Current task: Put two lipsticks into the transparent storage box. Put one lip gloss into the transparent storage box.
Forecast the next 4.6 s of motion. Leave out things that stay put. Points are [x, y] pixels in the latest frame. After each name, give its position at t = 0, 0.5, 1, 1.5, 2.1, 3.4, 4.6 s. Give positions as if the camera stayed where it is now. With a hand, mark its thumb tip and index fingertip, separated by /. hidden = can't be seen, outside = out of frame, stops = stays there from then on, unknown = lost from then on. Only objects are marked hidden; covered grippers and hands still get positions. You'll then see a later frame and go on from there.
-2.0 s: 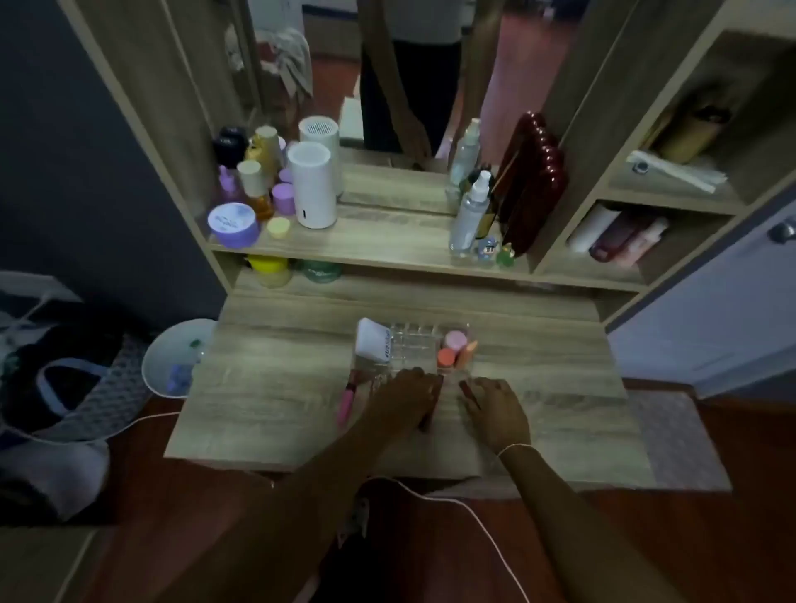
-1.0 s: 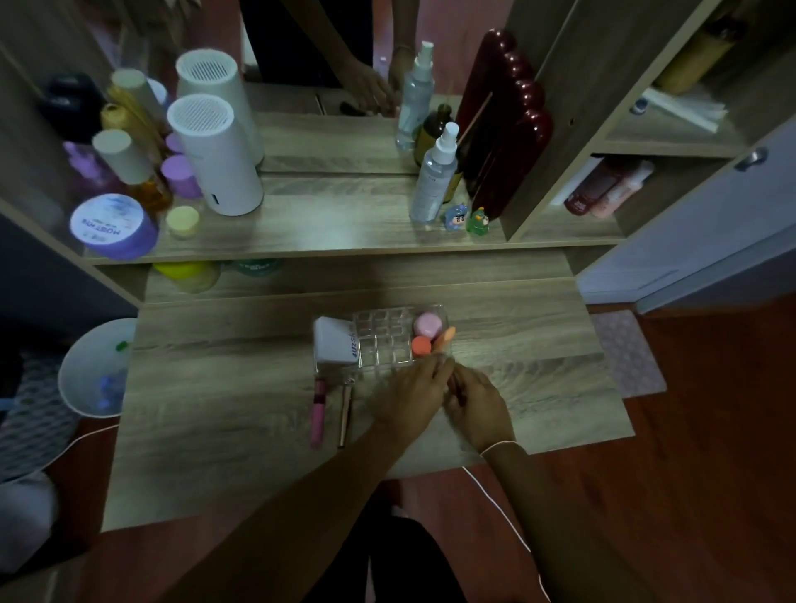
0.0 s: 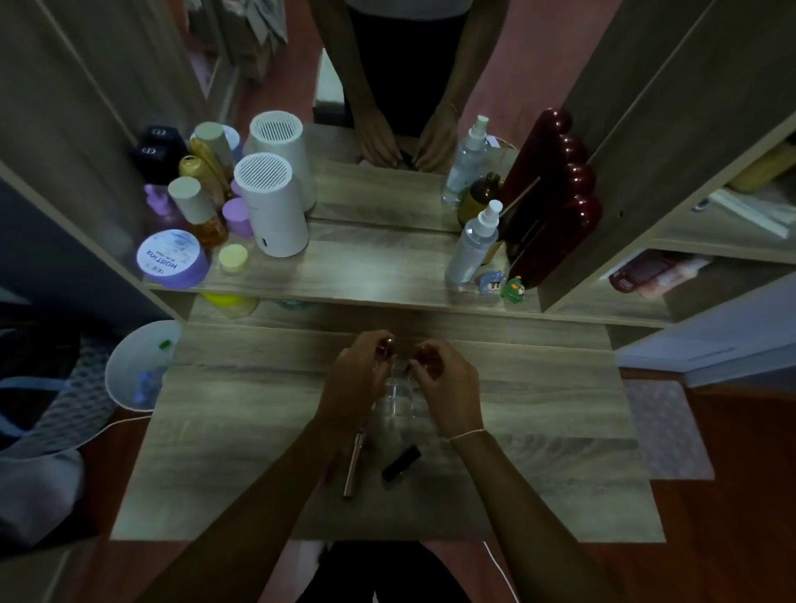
reddish-brown lipstick: [386, 347] [386, 362] stops
reddish-brown lipstick: [422, 357] [413, 358] [409, 360] stops
pink lip gloss tube: hidden hidden hidden hidden hidden [279, 445] [381, 382]
slim gold tube with jeweled cap: [353, 463] [353, 463] [353, 463] [353, 463] [353, 463] [351, 485] [452, 369]
left hand: [393, 357]/[393, 340] [384, 373]/[388, 353] [389, 371]/[389, 349] [384, 379]/[375, 351] [336, 425]/[308, 399] [289, 453]/[280, 427] [389, 391]/[386, 380]
right hand: [412, 365]/[415, 350] [408, 370]/[407, 354] [405, 373]/[404, 356] [404, 377]/[406, 356] [387, 433]/[389, 424] [331, 470]/[330, 441] [437, 381]/[441, 365]

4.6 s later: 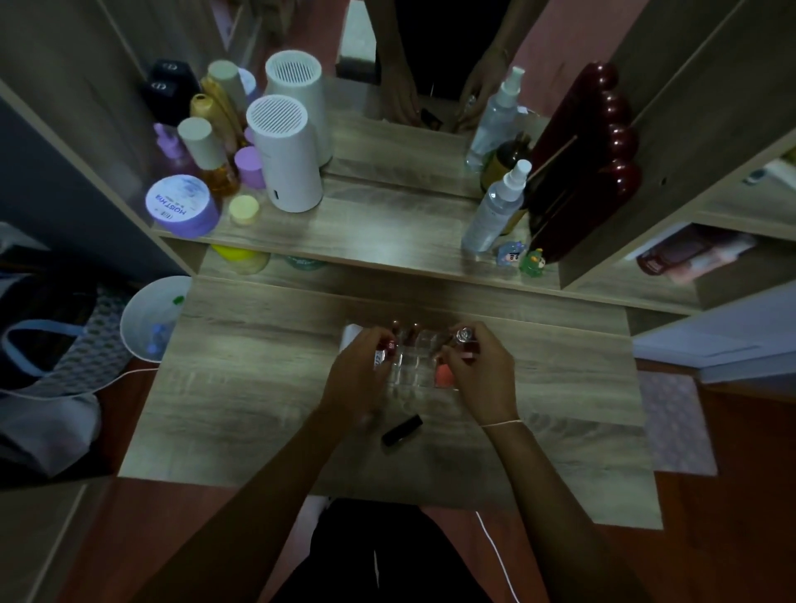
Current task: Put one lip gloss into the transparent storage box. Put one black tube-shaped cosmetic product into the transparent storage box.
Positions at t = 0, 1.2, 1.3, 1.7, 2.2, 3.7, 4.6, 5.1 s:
slim gold tube with jeweled cap: [460, 339] [435, 336] [435, 335] [442, 332] stops
black cosmetic tube: [402, 431] [402, 431] [402, 431] [402, 431] [394, 432] [422, 358] [420, 352] [422, 350]
left hand: [394, 358]/[392, 346] [370, 388]/[369, 366] [363, 381]/[364, 364] [334, 410]/[326, 390] [342, 418]/[328, 385] stops
right hand: [444, 351]/[449, 335] [436, 344]/[435, 317] [432, 347]/[438, 312] [422, 393]/[416, 378] [396, 440]/[392, 428] [416, 367]/[414, 349] stops

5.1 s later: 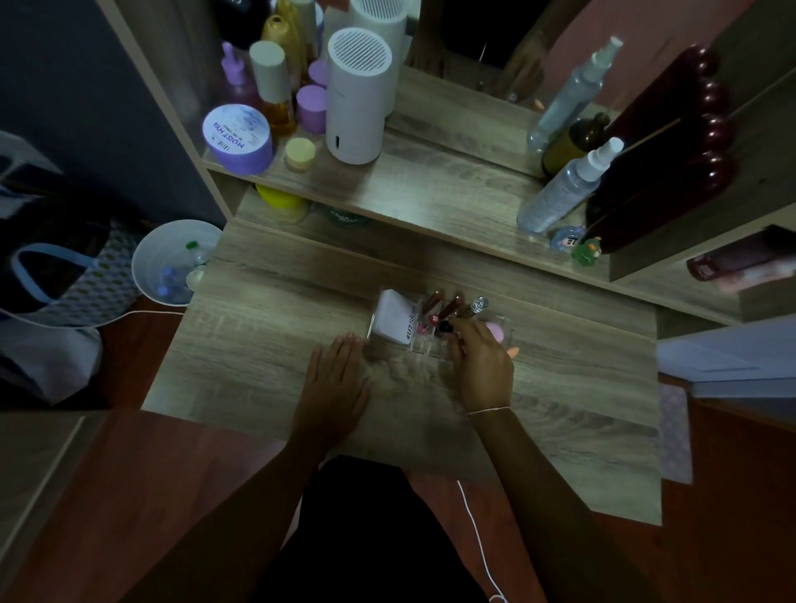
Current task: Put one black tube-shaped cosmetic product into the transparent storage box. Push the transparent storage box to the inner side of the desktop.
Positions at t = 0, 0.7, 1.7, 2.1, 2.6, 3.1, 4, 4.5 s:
reddish-brown lipstick: [432, 301] [432, 301] [432, 301] [432, 301] [432, 301] [432, 301] [549, 310] [560, 307]
reddish-brown lipstick: [451, 305] [451, 305] [451, 305] [451, 305] [451, 305] [451, 305] [563, 314] [570, 311]
pink lip gloss tube: [430, 321] [430, 321] [430, 321] [430, 321] [430, 321] [430, 321] [545, 327] [557, 325]
slim gold tube with jeweled cap: [475, 308] [475, 308] [475, 308] [475, 308] [475, 308] [475, 308] [583, 319] [589, 316]
black cosmetic tube: [445, 327] [443, 325] [443, 325] [443, 325] [443, 325] [443, 325] [546, 332] [562, 332]
transparent storage box: [439, 332] [439, 332] [439, 332] [439, 332] [439, 332] [439, 332] [552, 339] [559, 336]
left hand: [368, 381]/[354, 345] [369, 382]/[354, 346] [368, 383]/[353, 347] [386, 373]/[367, 329] [387, 378]/[370, 332] [417, 383]/[403, 338] [494, 374]/[497, 339] [499, 373]/[500, 332]
right hand: [455, 336]/[452, 324] [480, 335]/[479, 312] [481, 316]/[496, 289] [502, 378]/[536, 357] [472, 391]/[498, 365] [503, 396]/[532, 372] [589, 391]/[614, 371] [587, 388]/[619, 367]

